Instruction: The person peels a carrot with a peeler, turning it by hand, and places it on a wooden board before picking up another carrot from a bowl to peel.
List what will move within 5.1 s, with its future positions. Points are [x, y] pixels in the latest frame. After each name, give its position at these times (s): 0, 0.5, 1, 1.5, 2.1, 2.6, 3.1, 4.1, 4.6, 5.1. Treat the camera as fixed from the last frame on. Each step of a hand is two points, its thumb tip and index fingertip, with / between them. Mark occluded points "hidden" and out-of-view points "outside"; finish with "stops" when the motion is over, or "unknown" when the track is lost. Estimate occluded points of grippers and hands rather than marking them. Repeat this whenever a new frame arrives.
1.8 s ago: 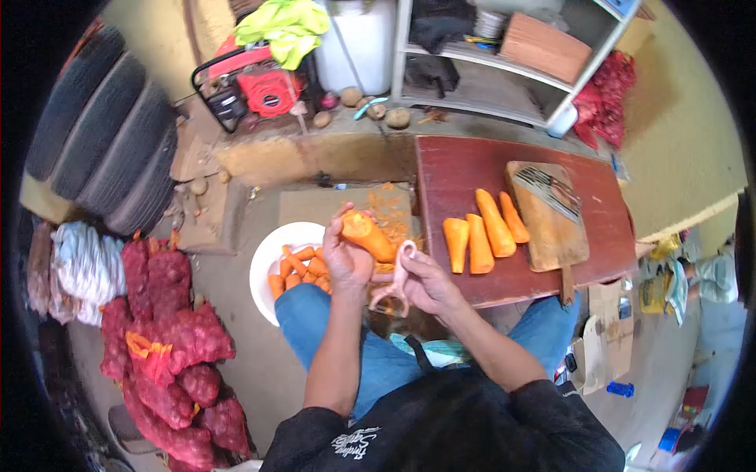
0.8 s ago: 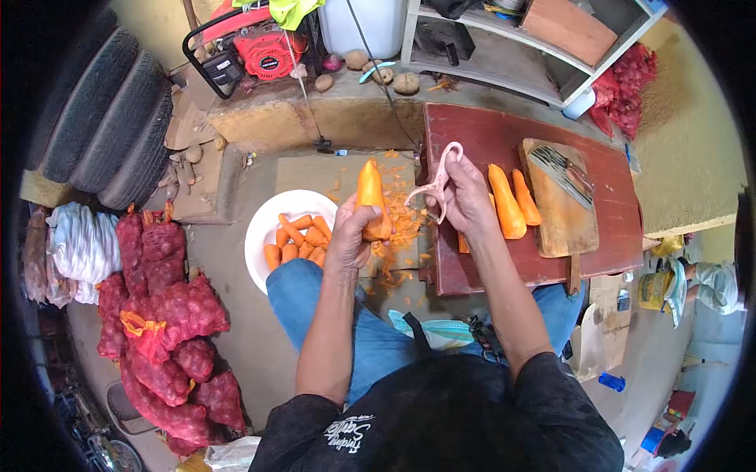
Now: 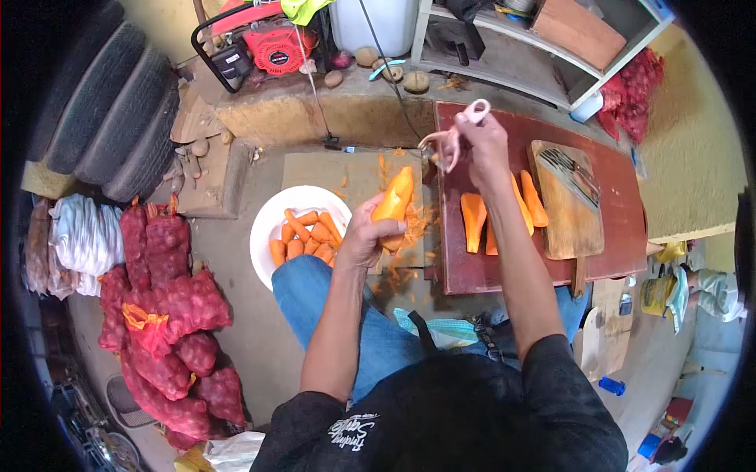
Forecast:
pink Y-shaped peeler: [451, 137] [439, 157] [445, 144] [427, 152] [415, 163] [424, 152] [443, 140] [424, 160] [426, 161] [441, 142]
short tapered carrot: [395, 205] [383, 200] [388, 208] [387, 211] [391, 209] [385, 207] [384, 208] [377, 209] [387, 213] [389, 212]
left hand: [401, 220]/[406, 201] [381, 202]/[392, 190] [377, 201]/[391, 194] [376, 200]/[393, 195] [381, 192]/[400, 194] [379, 198]/[393, 196] [376, 200]/[389, 197] [365, 194]/[389, 192] [379, 194]/[397, 194] [379, 197]/[397, 196]
right hand: [459, 119]/[459, 123] [443, 143]/[446, 142] [448, 129]/[451, 131] [434, 133]/[439, 133] [418, 145]/[423, 147] [427, 136]/[431, 136] [448, 124]/[449, 125] [433, 147]/[434, 144] [433, 144]/[434, 142] [452, 124]/[452, 127]

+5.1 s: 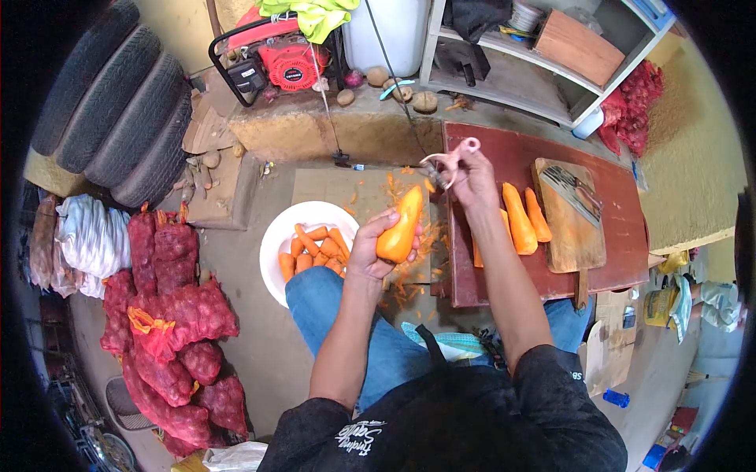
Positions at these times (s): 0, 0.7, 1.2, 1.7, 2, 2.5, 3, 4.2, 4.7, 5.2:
pink Y-shaped peeler: [450, 160] [436, 204] [431, 212] [433, 213] [435, 212] [430, 212] [434, 207] [583, 247] [570, 267] [544, 267]
short tapered carrot: [402, 227] [389, 215] [377, 224] [378, 225] [380, 224] [383, 223] [383, 227] [402, 236] [489, 192] [498, 176]
left hand: [393, 212]/[410, 212] [385, 205]/[392, 200] [374, 204]/[376, 206] [373, 206]/[376, 208] [375, 205]/[378, 208] [381, 206]/[381, 207] [370, 209]/[375, 209] [403, 217]/[420, 200] [502, 186]/[490, 166] [503, 188]/[490, 170]
right hand: [461, 144]/[460, 146] [443, 190]/[447, 188] [442, 201]/[447, 201] [440, 206]/[446, 204] [440, 203]/[448, 201] [440, 200]/[447, 198] [445, 196]/[449, 196] [612, 239]/[603, 222] [587, 257]/[587, 250] [563, 254]/[560, 248]

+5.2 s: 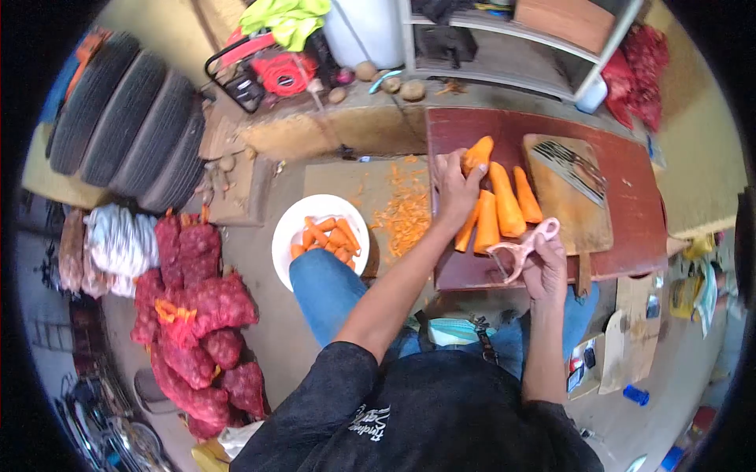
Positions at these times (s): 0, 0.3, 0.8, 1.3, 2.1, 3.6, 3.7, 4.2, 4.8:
pink Y-shaped peeler: [522, 249] [463, 259] [405, 221] [401, 219] [403, 219] [357, 213] [355, 211] [373, 206] [379, 181]
long thick carrot: [309, 253] [309, 253] [309, 253] [309, 253] [302, 258] [354, 208] [352, 207] [360, 208] [357, 212]
left hand: [479, 167]/[464, 150] [400, 182]/[399, 173] [320, 204]/[319, 202] [330, 234]/[314, 231] [315, 257]/[308, 250] [342, 194]/[359, 184] [343, 194]/[356, 183] [349, 190]/[360, 179] [343, 193]/[361, 189]
right hand: [542, 234]/[541, 227] [475, 244]/[477, 233] [407, 200]/[404, 198] [402, 197]/[400, 195] [402, 200]/[400, 196] [350, 215]/[357, 192] [350, 219]/[355, 187] [368, 198]/[369, 187] [383, 160]/[388, 156]

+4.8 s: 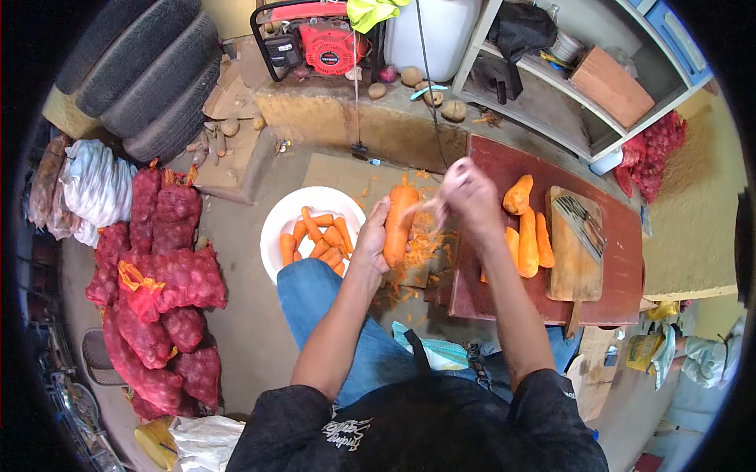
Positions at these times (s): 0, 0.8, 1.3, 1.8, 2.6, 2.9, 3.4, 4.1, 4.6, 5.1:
pink Y-shaped peeler: [438, 199] [449, 184] [419, 230] [428, 175] [443, 186] [430, 206] [445, 189] [437, 178] [458, 167] [438, 188]
right hand: [450, 179]/[454, 177] [455, 164]/[459, 168] [424, 210]/[428, 203] [431, 155]/[435, 158] [447, 176]/[451, 175] [434, 190]/[440, 187] [449, 174]/[456, 174] [443, 156]/[445, 160] [462, 150]/[463, 153] [443, 174]/[446, 171]

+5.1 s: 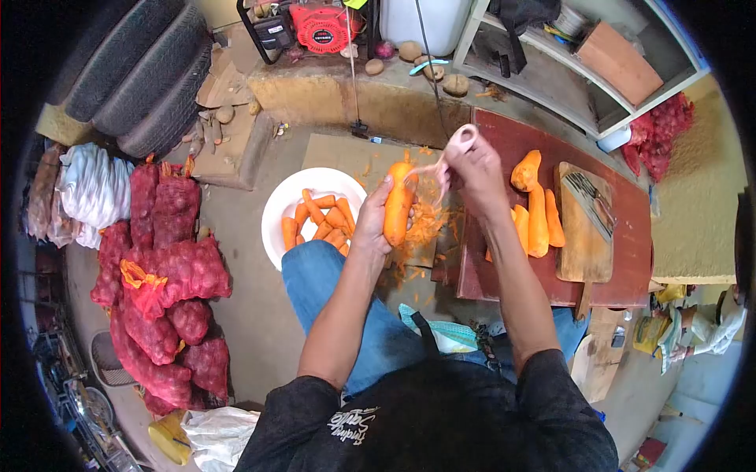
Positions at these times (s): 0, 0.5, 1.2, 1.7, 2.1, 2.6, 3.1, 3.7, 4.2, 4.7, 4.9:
pink Y-shaped peeler: [443, 164] [411, 209] [433, 200] [457, 155] [458, 149] [439, 155] [435, 179] [439, 166] [465, 147] [453, 207] [439, 210]
right hand: [447, 149]/[451, 146] [415, 187]/[418, 181] [438, 180]/[441, 170] [465, 139]/[467, 143] [469, 134]/[470, 139] [449, 133]/[451, 136] [445, 155]/[449, 156] [450, 151]/[452, 153] [477, 132]/[478, 136] [467, 191]/[465, 191] [448, 193]/[448, 194]

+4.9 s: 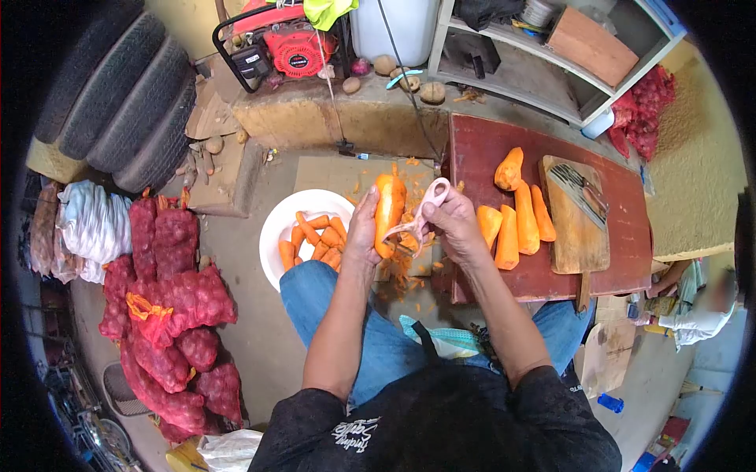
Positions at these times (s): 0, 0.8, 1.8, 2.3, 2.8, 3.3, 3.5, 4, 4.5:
pink Y-shaped peeler: [419, 221] [427, 176] [431, 180] [447, 157] [425, 179] [415, 184] [440, 161] [411, 197] [437, 191]
right hand: [426, 203]/[427, 204] [439, 159]/[440, 161] [440, 165]/[442, 164] [458, 143]/[459, 145] [435, 161]/[436, 160] [422, 165]/[426, 167] [449, 145]/[453, 146] [414, 176]/[420, 173] [449, 171]/[452, 173]

